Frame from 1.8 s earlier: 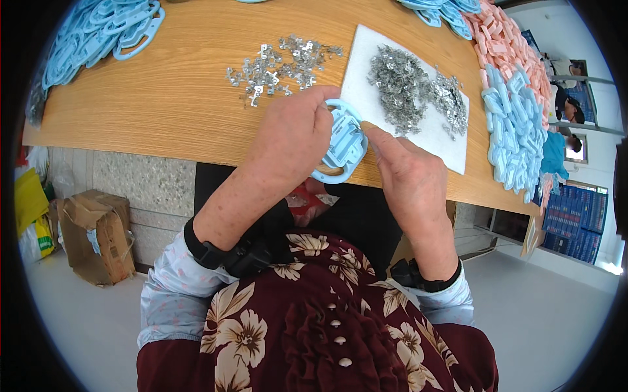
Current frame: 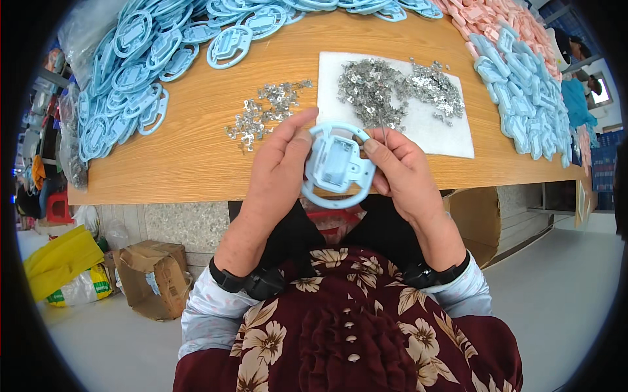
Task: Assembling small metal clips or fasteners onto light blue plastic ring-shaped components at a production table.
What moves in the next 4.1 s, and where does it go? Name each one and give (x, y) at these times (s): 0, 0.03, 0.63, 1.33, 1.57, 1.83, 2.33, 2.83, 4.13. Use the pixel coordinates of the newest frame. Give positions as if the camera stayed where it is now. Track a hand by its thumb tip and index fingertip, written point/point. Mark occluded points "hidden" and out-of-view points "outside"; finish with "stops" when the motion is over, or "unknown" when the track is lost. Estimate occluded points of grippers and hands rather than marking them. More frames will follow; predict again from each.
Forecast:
light blue plastic ring component: (338, 165) (339, 167) (314, 155) (313, 153) (307, 142) (295, 143) (433, 193) (465, 234) hidden
light blue plastic ring component: (229, 46) (229, 46) (229, 46) (229, 46) (229, 46) (229, 46) (229, 46) (229, 46) (336, 183)
small thin screwdriver: (385, 138) (385, 136) (369, 133) (372, 144) (373, 148) (374, 153) (471, 178) hidden hidden
left hand: (306, 137)/(317, 117) (309, 138)/(319, 117) (319, 133)/(343, 124) (323, 138)/(340, 115) (312, 123)/(339, 110) (299, 120)/(341, 113) (429, 186)/(435, 165) (322, 69)/(311, 47) (332, 143)/(341, 140)
right hand: (367, 143)/(354, 146) (369, 142)/(356, 146) (371, 144)/(361, 133) (347, 164)/(336, 137) (343, 182)/(330, 158) (372, 164)/(374, 146) (461, 190)/(447, 175) (491, 241)/(489, 242) (383, 156)/(377, 151)

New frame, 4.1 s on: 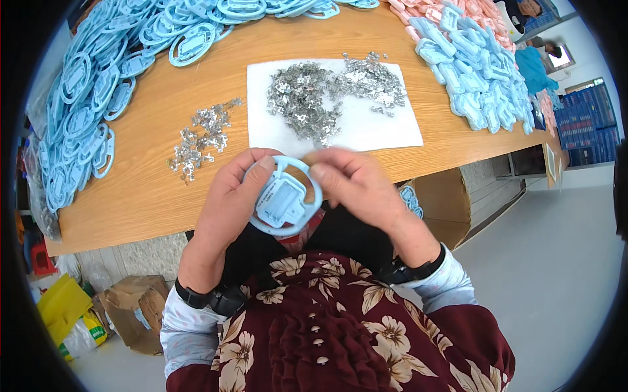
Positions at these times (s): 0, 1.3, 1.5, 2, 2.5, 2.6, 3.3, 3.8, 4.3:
light blue plastic ring component: (283, 196) (283, 187) (276, 166) (275, 139) (291, 164) (293, 161) (291, 163) (292, 162) (290, 168)
small thin screwdriver: hidden (324, 144) (342, 125) (324, 141) (351, 137) (356, 133) (314, 157) (329, 145) (346, 131)
small metal clip: hidden (289, 150) (313, 146) (300, 167) (327, 159) (329, 153) hidden hidden hidden
left hand: (268, 160)/(278, 154) (273, 154)/(278, 151) (251, 144)/(262, 128) (235, 140)/(233, 115) (284, 160)/(280, 135) (282, 160)/(278, 138) (280, 160)/(276, 144) (278, 157)/(274, 138) (269, 160)/(265, 125)
right hand: (322, 163)/(317, 158) (302, 152)/(305, 146) (316, 153)/(314, 142) (308, 168)/(306, 169) (336, 161)/(333, 153) (336, 155)/(334, 146) (316, 156)/(319, 153) (325, 164)/(319, 142) (314, 147)/(305, 146)

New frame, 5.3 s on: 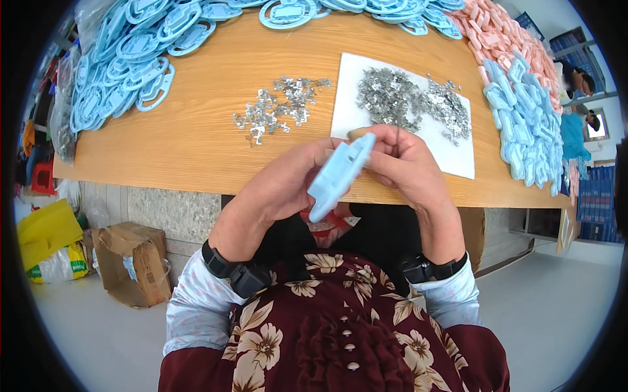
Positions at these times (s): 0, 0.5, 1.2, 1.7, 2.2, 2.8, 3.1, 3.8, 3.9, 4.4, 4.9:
light blue plastic ring component: (339, 176) (313, 184) (325, 168) (341, 180) (334, 175) (332, 172) (333, 173) (336, 171) stops
small thin screwdriver: (397, 139) (428, 116) (452, 136) (422, 126) (388, 129) (370, 147) (350, 174) (353, 154) (352, 153) (372, 152) (393, 151)
small metal clip: hidden hidden (442, 133) (383, 135) (352, 139) (342, 150) hidden hidden hidden hidden hidden
left hand: (331, 143)/(356, 150) (302, 165)/(308, 144) (310, 142)/(326, 125) (341, 147)/(353, 148) (341, 144)/(343, 145) (320, 131)/(332, 129) stops
right hand: (363, 152)/(356, 141) (415, 114)/(412, 107) (448, 139)/(450, 130) (393, 142)/(391, 134) (358, 142)/(359, 137) (347, 156)/(353, 149) (351, 172)/(349, 157) (371, 169)/(365, 158) (372, 168)/(366, 159) (363, 153)/(364, 148) (379, 151)/(377, 150)

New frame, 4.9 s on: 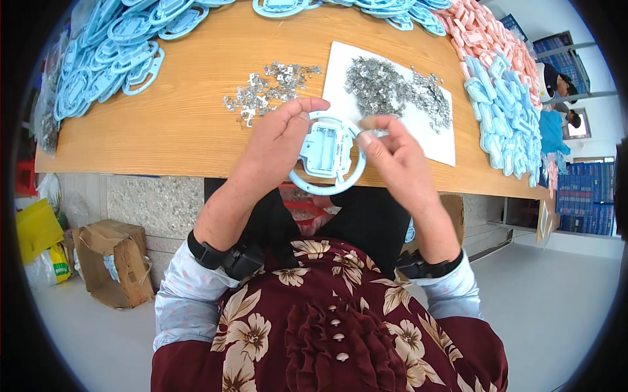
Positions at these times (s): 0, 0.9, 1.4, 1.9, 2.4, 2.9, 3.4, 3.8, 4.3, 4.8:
light blue plastic ring component: (325, 152) (323, 145) (335, 139) (318, 162) (303, 162) (305, 164) (305, 161) (305, 159) (306, 159) (305, 152)
small thin screwdriver: (378, 133) (368, 125) (382, 167) (385, 126) (314, 58) (325, 78) (339, 92) (334, 106) (340, 107) (353, 131)
small metal clip: hidden hidden hidden hidden (309, 74) (309, 96) (319, 108) (316, 114) (320, 123) (330, 126)
left hand: (303, 118)/(321, 113) (333, 136)/(353, 132) (337, 135)/(345, 125) (317, 136)/(326, 129) (302, 130)/(314, 125) (303, 127)/(315, 128) (298, 121)/(311, 119) (314, 121)/(309, 123) (312, 125)/(311, 123) (298, 121)/(307, 117)
right hand: (365, 133)/(361, 133) (346, 138)/(348, 121) (357, 170)/(361, 149) (365, 128)/(361, 123) (320, 73)/(323, 68) (319, 93)/(323, 89) (333, 110)/(339, 104) (330, 122)/(337, 115) (334, 125)/(338, 125) (339, 134)/(345, 128)

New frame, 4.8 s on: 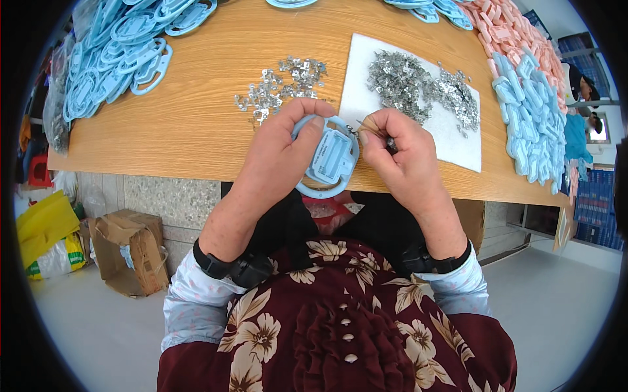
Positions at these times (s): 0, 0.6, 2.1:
light blue plastic ring component: (326, 156) (328, 157) (343, 157)
small thin screwdriver: (379, 135) (358, 137) (382, 125)
small metal clip: (353, 128) (338, 131) hidden
left hand: (319, 122)/(328, 118) (329, 120)/(330, 117) (334, 131)/(343, 112)
right hand: (363, 138)/(370, 131) (355, 142)/(363, 136) (387, 142)/(371, 135)

